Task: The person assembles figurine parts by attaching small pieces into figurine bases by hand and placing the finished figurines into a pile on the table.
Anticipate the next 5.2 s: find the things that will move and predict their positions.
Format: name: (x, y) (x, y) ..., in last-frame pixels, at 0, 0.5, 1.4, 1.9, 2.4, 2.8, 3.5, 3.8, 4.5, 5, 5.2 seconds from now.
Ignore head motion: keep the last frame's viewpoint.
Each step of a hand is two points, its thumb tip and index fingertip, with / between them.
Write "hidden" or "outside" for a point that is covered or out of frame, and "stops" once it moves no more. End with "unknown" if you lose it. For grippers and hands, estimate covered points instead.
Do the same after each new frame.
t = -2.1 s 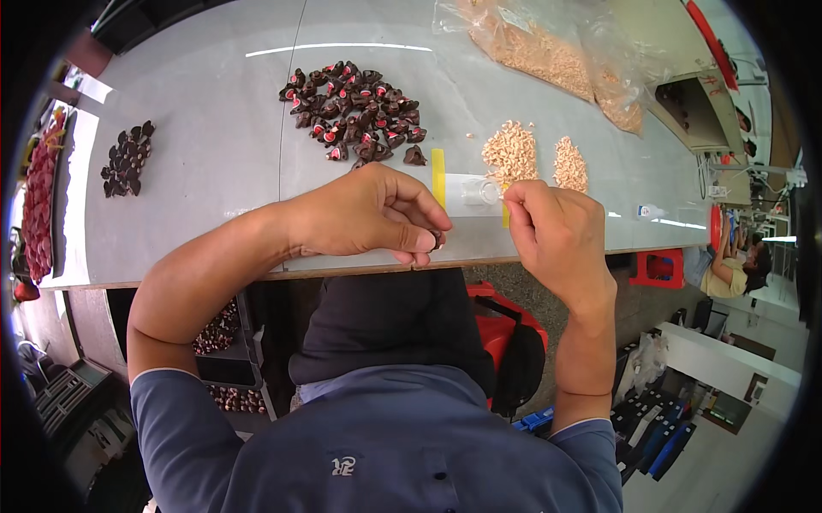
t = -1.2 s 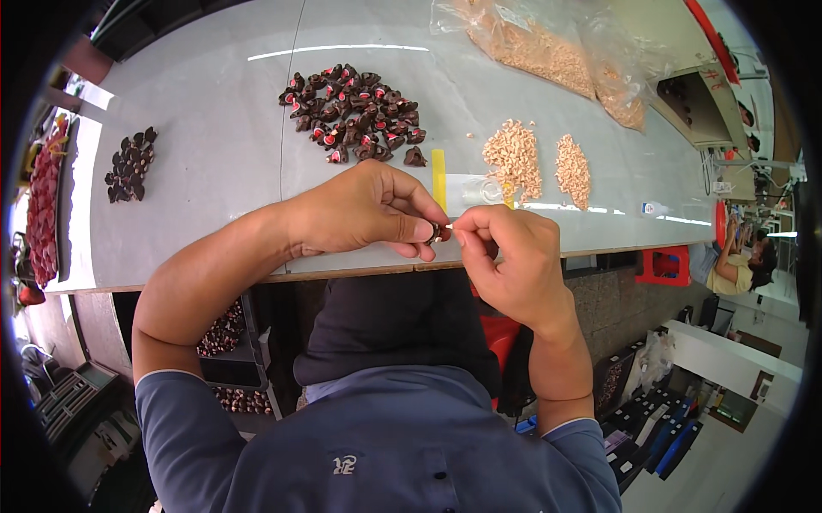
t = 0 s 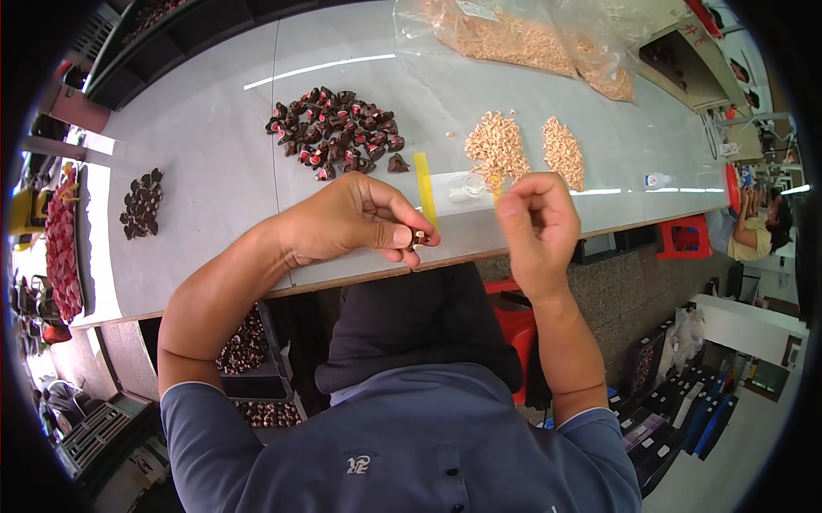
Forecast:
dark brown figurine base: (419, 239) (402, 194) hidden hidden hidden hidden hidden hidden hidden hidden hidden
pile of brown and red figurine bases: (335, 132) (335, 132) (335, 132) (351, 131) (325, 135) (333, 151) (340, 171) (340, 171) (364, 146) (351, 136) (346, 134)
small beige piece: (420, 233) (405, 187) hidden hidden hidden hidden hidden hidden hidden hidden hidden
left hand: (414, 236)/(427, 232) (395, 198)/(408, 184) (235, 135)/(229, 111) (403, 163)/(403, 108) (381, 172)/(379, 154) (330, 115)/(327, 78) (361, 131)/(369, 102) (342, 182)/(334, 108) (396, 179)/(374, 107) (386, 180)/(384, 169) (391, 181)/(388, 170)
right hand: (498, 200)/(511, 195) (532, 196)/(536, 196) (522, 196)/(527, 197) (514, 195)/(522, 195) (513, 195)/(519, 196) (512, 194)/(520, 196) (513, 194)/(520, 197) (513, 194)/(520, 195) (514, 194)/(521, 195) (514, 194)/(520, 198) (533, 187)/(534, 192)

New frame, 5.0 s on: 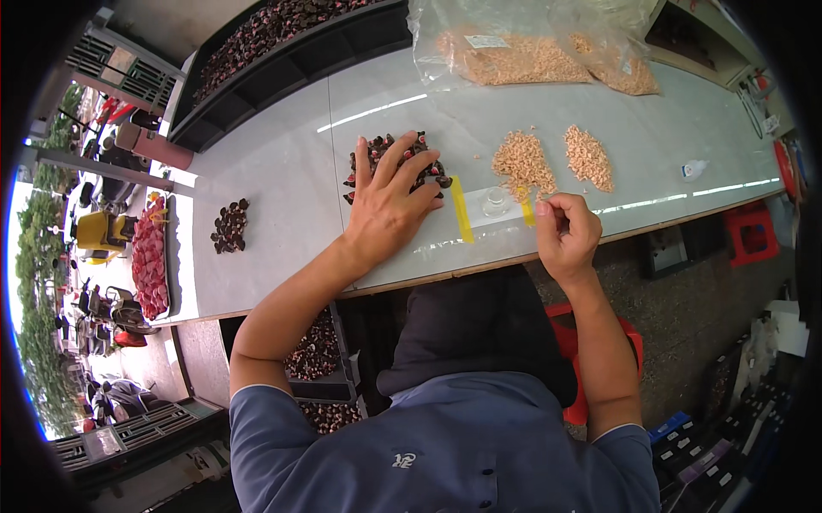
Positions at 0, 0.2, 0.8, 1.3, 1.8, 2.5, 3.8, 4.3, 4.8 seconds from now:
small beige piece: hidden hidden hidden hidden (549, 203) (491, 254) (463, 250) stops
left hand: (433, 201)/(429, 191) (436, 202)/(431, 192) (426, 200)/(430, 189) (431, 227)/(439, 221) (430, 243)/(444, 233) (450, 256)/(462, 248) (458, 250)/(461, 254) stops
right hand: (542, 202)/(550, 205) (560, 193)/(562, 198) (548, 197)/(553, 193) (547, 200)/(552, 200) (554, 203)/(560, 206) (495, 257)/(505, 256) (471, 251)/(469, 250) stops

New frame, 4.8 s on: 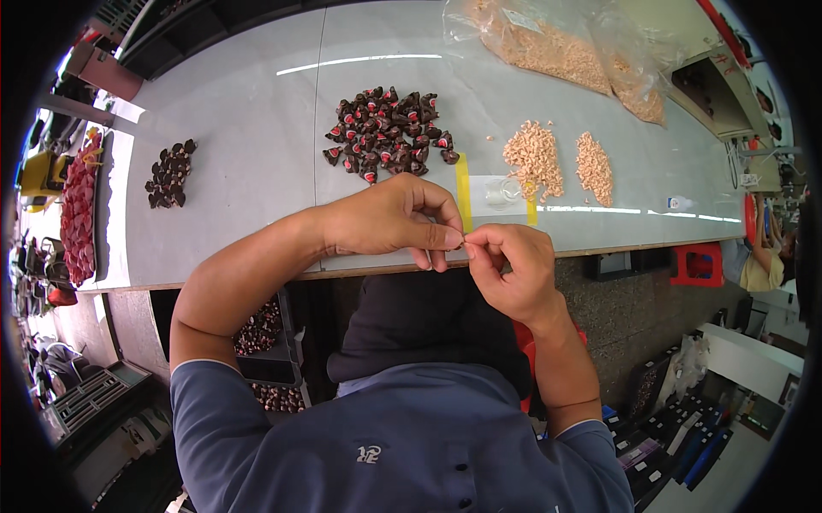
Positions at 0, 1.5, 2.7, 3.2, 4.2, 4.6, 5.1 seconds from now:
small beige piece: (465, 240) (521, 194) (464, 226) (457, 232) hidden hidden hidden
small beige piece: hidden hidden hidden hidden (474, 250) (472, 236) (459, 239)
left hand: (460, 241)/(457, 243) (461, 242)/(471, 230) (456, 228)/(462, 220) (449, 236)/(456, 223) (454, 248)/(460, 243) stops
right hand: (471, 242)/(474, 239) (530, 196)/(535, 193) (474, 233)/(474, 229) (609, 204)/(607, 201) (481, 253)/(492, 252) (480, 233)/(488, 232) (470, 241)/(473, 238)

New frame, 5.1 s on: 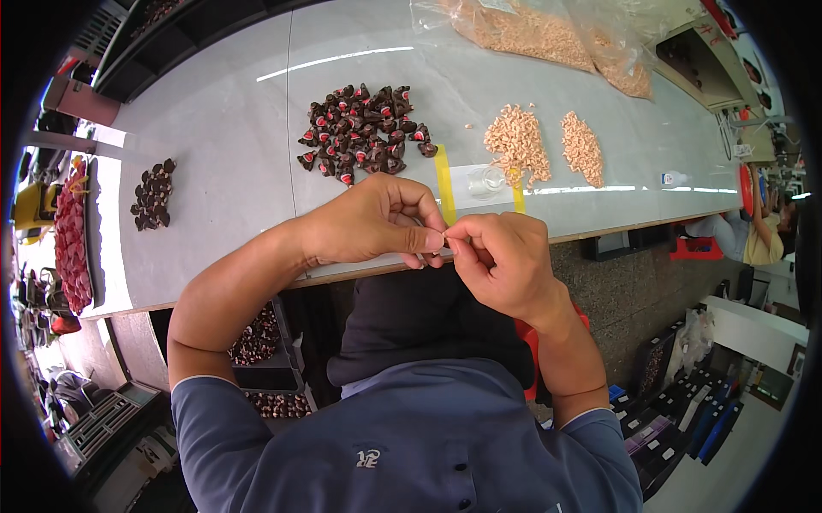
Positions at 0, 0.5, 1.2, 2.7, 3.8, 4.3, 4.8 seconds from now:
dark brown figurine base: (441, 244) (447, 237) (450, 229) (438, 240) (179, 153) hidden hidden
dark brown figurine base: hidden hidden (308, 160) (308, 160) (308, 160) (308, 160) (297, 173)
small beige piece: (444, 235) (468, 223) (507, 183) (441, 238) hidden hidden hidden
left hand: (444, 241)/(439, 238) (449, 238)/(443, 236) (445, 234)/(454, 222) (438, 239)/(448, 234) (183, 156)/(177, 132) (304, 175)/(310, 150) (297, 179)/(295, 164)
right hand: (456, 236)/(458, 233) (481, 224)/(485, 223) (516, 182)/(521, 179) (450, 227)/(469, 205) (554, 181)/(555, 175) (557, 181)/(558, 178) (533, 183)/(538, 182)

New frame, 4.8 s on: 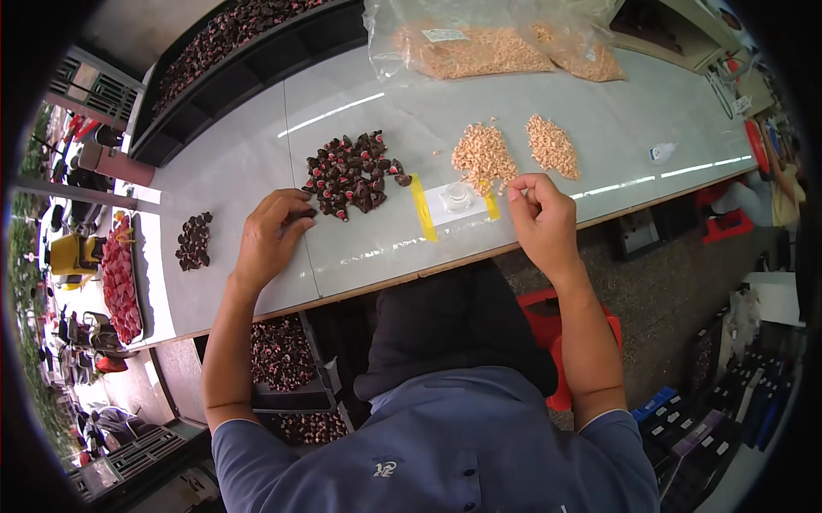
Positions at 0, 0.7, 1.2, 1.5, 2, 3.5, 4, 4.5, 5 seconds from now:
dark brown figurine base: (306, 214) (395, 247) (415, 254) (414, 253) (415, 253) (421, 243) stops
small beige piece: hidden (515, 190) (433, 250) (421, 246) (423, 251) (482, 193) (439, 233) (425, 233) (421, 236)
left hand: (308, 219)/(305, 207) (395, 254)/(405, 243) (410, 257)/(423, 249) (416, 254)/(424, 251) (415, 257)/(420, 256) (421, 252)/(434, 240) (417, 237)/(427, 229) stops
right hand: (511, 190)/(515, 188) (515, 196)/(522, 195) (440, 252)/(442, 241) (429, 248)/(427, 237) (434, 253)/(435, 247) (498, 193)/(494, 188) (456, 229)/(450, 226) (438, 234)/(434, 228) (494, 204)/(491, 194)

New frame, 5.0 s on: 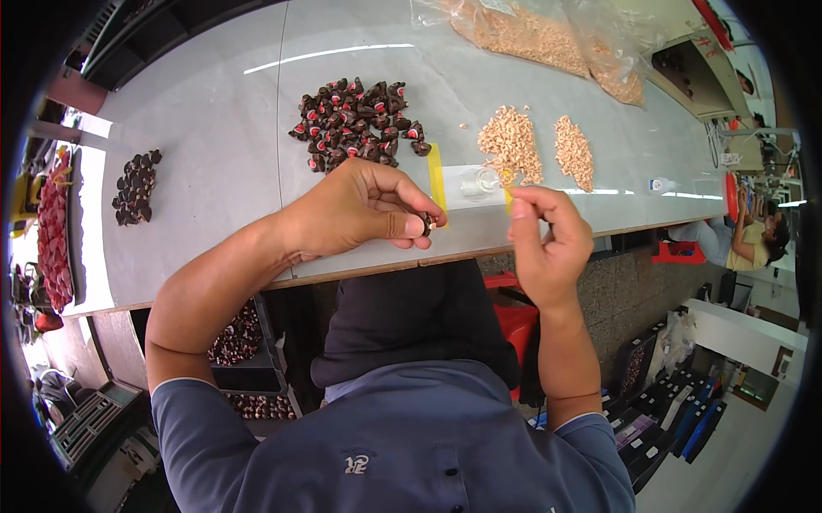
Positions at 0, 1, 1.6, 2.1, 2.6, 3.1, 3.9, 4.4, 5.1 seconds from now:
dark brown figurine base: (425, 223) (419, 230) (422, 237) (432, 240) (431, 247) (432, 241) (432, 230) (433, 229) (428, 236)
small beige piece: (428, 219) (426, 232) (428, 241) hidden hidden hidden (437, 235) (434, 235) (428, 245)
small beige piece: hidden hidden (499, 212) (435, 231) (434, 240) (476, 208) (498, 187) (439, 221) (428, 231)
left hand: (425, 226)/(433, 215) (417, 233)/(423, 222) (424, 240)/(431, 231) (434, 241)/(429, 241) (431, 248)/(425, 249) (433, 243)/(432, 242) (428, 232)/(438, 221) (427, 230)/(434, 218) (424, 238)/(432, 234)
right hand: (516, 201)/(515, 189) (572, 177)/(575, 179) (507, 212)/(512, 215) (443, 229)/(446, 226) (442, 242)/(446, 238) (491, 208)/(492, 206) (512, 185)/(514, 184) (454, 224)/(458, 217) (431, 222)/(452, 198)

